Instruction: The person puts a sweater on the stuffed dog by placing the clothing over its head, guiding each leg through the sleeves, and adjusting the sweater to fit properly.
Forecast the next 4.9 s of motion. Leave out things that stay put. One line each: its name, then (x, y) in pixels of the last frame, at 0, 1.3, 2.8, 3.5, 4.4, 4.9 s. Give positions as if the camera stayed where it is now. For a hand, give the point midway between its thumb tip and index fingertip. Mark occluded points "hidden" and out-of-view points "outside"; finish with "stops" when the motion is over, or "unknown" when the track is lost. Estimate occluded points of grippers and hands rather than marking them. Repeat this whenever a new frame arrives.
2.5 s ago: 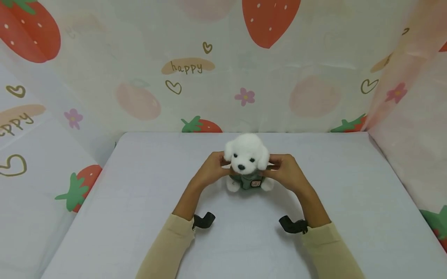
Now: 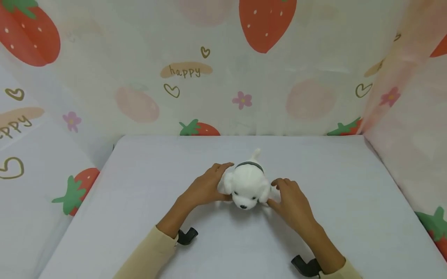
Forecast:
white stuffed dog: (247, 183) (247, 182) (249, 187) (250, 188) (253, 189) (258, 194)
left hand: (231, 180) (236, 176) (224, 180) (235, 170) (235, 170) (242, 174)
right hand: (261, 192) (252, 200) (262, 184) (258, 173) (256, 168) (257, 162)

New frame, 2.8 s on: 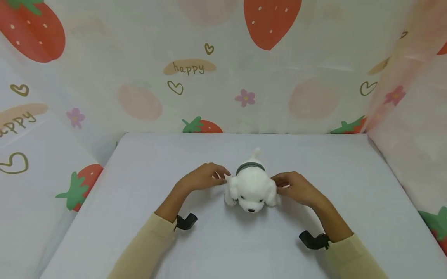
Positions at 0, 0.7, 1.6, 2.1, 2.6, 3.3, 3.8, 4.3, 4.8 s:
white stuffed dog: (251, 185) (252, 186) (256, 187) (261, 193) (257, 189) (257, 191) (256, 188) (257, 191) (258, 192)
left hand: (227, 178) (237, 168) (238, 168) (244, 172) (240, 168) (235, 172) (230, 172) (233, 172) (236, 190)
right hand: (265, 182) (260, 171) (258, 166) (260, 161) (261, 168) (261, 175) (268, 180) (268, 180) (266, 187)

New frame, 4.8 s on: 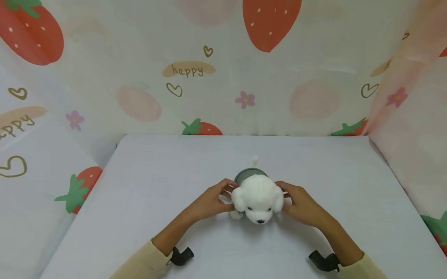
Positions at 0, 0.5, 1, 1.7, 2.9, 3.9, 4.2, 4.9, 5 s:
white stuffed dog: (257, 195) (258, 195) (254, 175) (252, 180) stops
green dog sweater: (249, 173) (250, 173) (254, 199) (252, 160) stops
left hand: (235, 192) (239, 203) (238, 189) (234, 187) (243, 174) (244, 175) (244, 177) (235, 176) (234, 177)
right hand: (266, 190) (264, 196) (261, 187) (262, 189) (245, 191) (259, 167) (257, 166) (263, 176) (263, 178)

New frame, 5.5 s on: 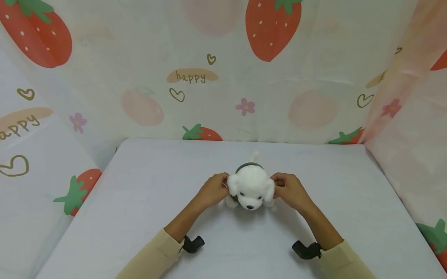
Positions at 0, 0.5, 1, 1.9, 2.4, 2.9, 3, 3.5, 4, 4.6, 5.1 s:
green dog sweater: (249, 164) (249, 164) (245, 204) (234, 197) (242, 182) (249, 168) stops
left hand: (228, 183) (229, 179) (229, 179) (227, 175) (236, 191) (233, 197) (230, 196) (233, 171) (238, 167) stops
right hand: (262, 181) (262, 184) (260, 186) (267, 177) (255, 191) (260, 192) (263, 191) (260, 172) (255, 169) stops

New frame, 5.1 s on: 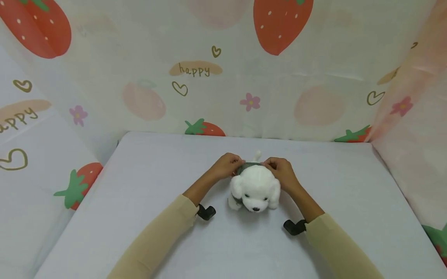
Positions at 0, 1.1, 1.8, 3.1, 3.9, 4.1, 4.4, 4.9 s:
green dog sweater: (250, 165) (250, 200) (249, 165) stops
left hand: (240, 164) (239, 160) (235, 174) (238, 193) (233, 175) (230, 175) (230, 174) (237, 169)
right hand: (256, 165) (260, 168) (265, 180) (266, 194) (265, 176) (268, 178) (268, 176) (261, 171)

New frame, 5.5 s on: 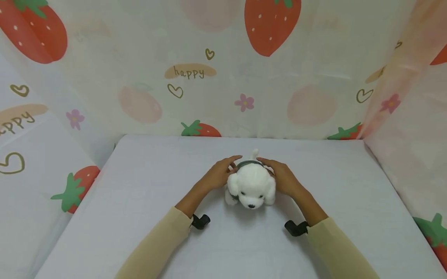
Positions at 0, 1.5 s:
left hand: (237, 163) (238, 193)
right hand: (255, 163) (263, 192)

